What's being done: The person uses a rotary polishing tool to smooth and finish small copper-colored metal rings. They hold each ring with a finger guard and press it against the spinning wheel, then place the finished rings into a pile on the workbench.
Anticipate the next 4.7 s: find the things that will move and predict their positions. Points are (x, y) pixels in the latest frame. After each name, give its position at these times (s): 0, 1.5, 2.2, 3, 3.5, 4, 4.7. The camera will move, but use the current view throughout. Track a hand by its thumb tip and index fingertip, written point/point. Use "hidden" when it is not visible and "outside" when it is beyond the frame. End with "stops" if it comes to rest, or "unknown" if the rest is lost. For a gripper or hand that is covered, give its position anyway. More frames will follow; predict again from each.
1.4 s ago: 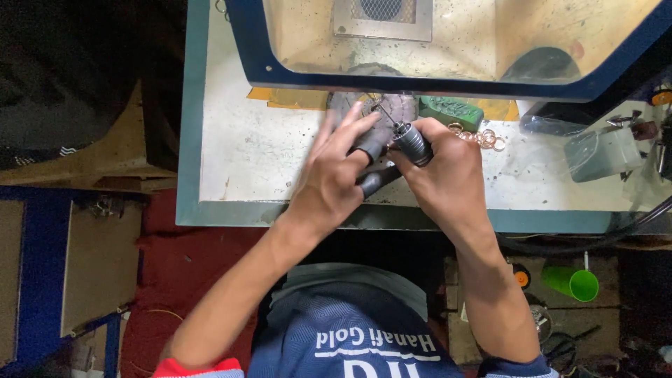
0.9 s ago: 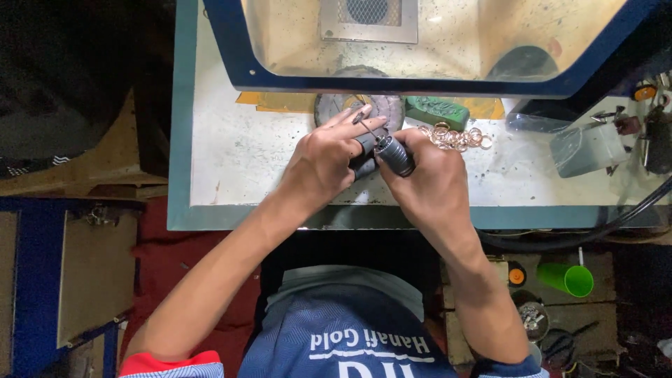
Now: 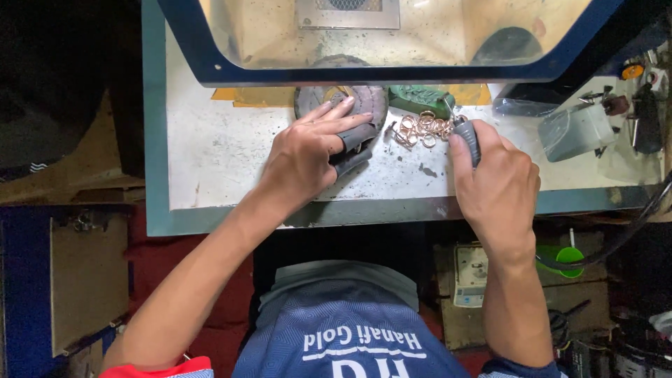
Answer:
handheld rotary polishing tool: (466, 140) (394, 163) stops
left hand: (354, 158)/(358, 146) (314, 147)/(329, 162) (311, 142)/(321, 164) (313, 139)/(318, 163) (310, 143)/(323, 162) (325, 138)/(327, 161) (314, 137)/(331, 157)
right hand: (457, 136)/(472, 128) (380, 174)/(391, 143) (382, 176)/(391, 145) stops

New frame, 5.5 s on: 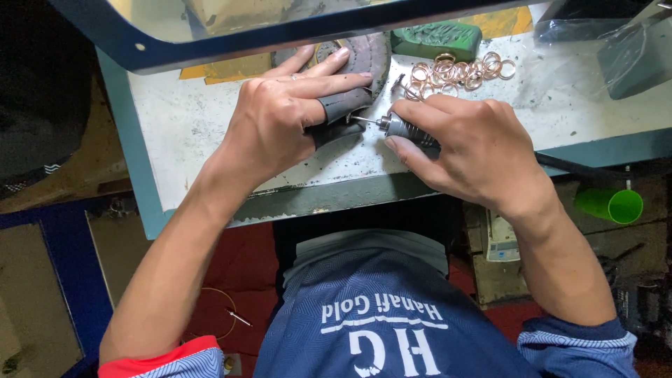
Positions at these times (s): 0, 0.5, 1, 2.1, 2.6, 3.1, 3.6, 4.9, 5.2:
left hand: (348, 112)/(362, 103) (331, 105)/(359, 106) (332, 103)/(350, 112) (315, 105)/(352, 111) (327, 102)/(345, 122) (336, 106)/(348, 114) (346, 110)/(360, 106) (331, 106)/(349, 117) (334, 106)/(348, 117)

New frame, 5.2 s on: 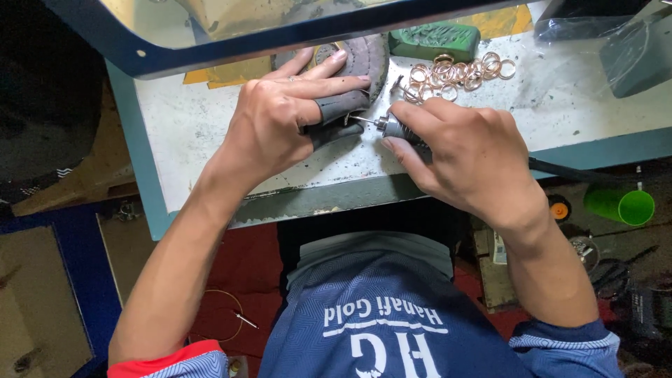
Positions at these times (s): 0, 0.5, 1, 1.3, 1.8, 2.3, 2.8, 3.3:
handheld rotary polishing tool: (404, 129) (443, 145) (443, 147) (441, 149) (443, 150) (448, 152) stops
small copper ring: (348, 119) (347, 119) (344, 125) (336, 128) (263, 143) (248, 137) stops
left hand: (332, 109)/(346, 119) (311, 113)/(329, 135) (290, 121)/(302, 156) (321, 114)/(338, 130) (292, 161)/(260, 124) (288, 158)/(245, 113) (295, 166)/(244, 114) (303, 169)/(292, 155)
right hand: (387, 141)/(398, 107) (422, 151)/(434, 118) (423, 148)/(432, 122) (422, 149)/(432, 121) (423, 153)/(429, 117) (428, 159)/(433, 120) (422, 173)/(423, 117) (445, 167)/(439, 117)

